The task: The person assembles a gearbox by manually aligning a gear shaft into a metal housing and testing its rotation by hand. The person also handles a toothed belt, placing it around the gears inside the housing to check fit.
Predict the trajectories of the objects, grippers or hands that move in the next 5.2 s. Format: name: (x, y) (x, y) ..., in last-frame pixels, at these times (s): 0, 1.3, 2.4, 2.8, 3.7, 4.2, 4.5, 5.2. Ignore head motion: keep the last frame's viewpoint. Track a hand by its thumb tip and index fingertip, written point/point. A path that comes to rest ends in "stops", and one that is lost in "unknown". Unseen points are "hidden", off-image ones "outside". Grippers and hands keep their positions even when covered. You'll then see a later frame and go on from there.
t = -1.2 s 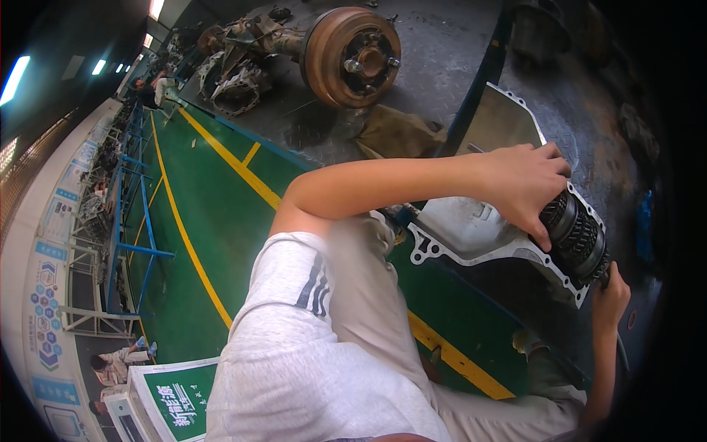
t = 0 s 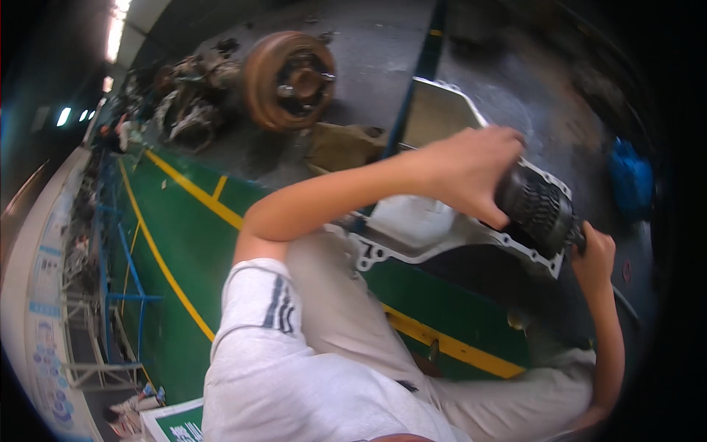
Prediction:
left hand: (500, 216)/(509, 159) (492, 216)/(506, 168) (492, 221)/(512, 167) (492, 213)/(502, 165) (505, 225)/(514, 165) (507, 222)/(512, 167) (512, 206)/(513, 163) (497, 215)/(511, 164)
right hand: (577, 243)/(582, 233) (570, 243)/(577, 240) (570, 243)/(579, 242) (570, 243)/(578, 242) (570, 242)/(578, 241) (570, 247)/(574, 247) (570, 256)/(575, 256) (564, 263)/(574, 268)

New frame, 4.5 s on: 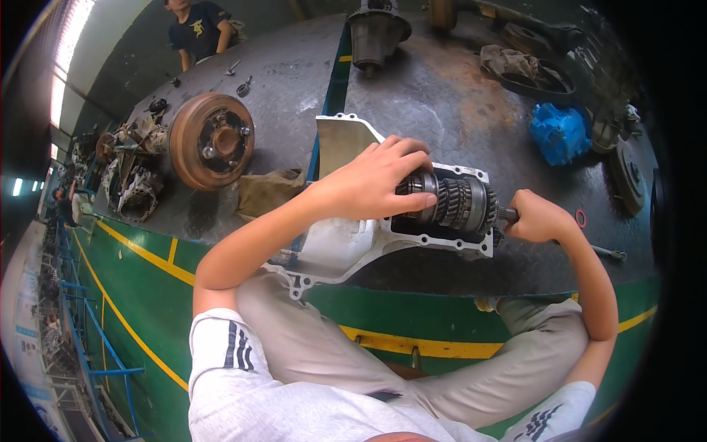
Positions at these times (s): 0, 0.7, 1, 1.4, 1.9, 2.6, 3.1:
left hand: (428, 206)/(424, 167) (416, 219)/(420, 169) (413, 216)/(415, 170) (420, 221)/(420, 169) (418, 223)/(426, 171) (410, 216)/(414, 168) (410, 214)/(413, 166)

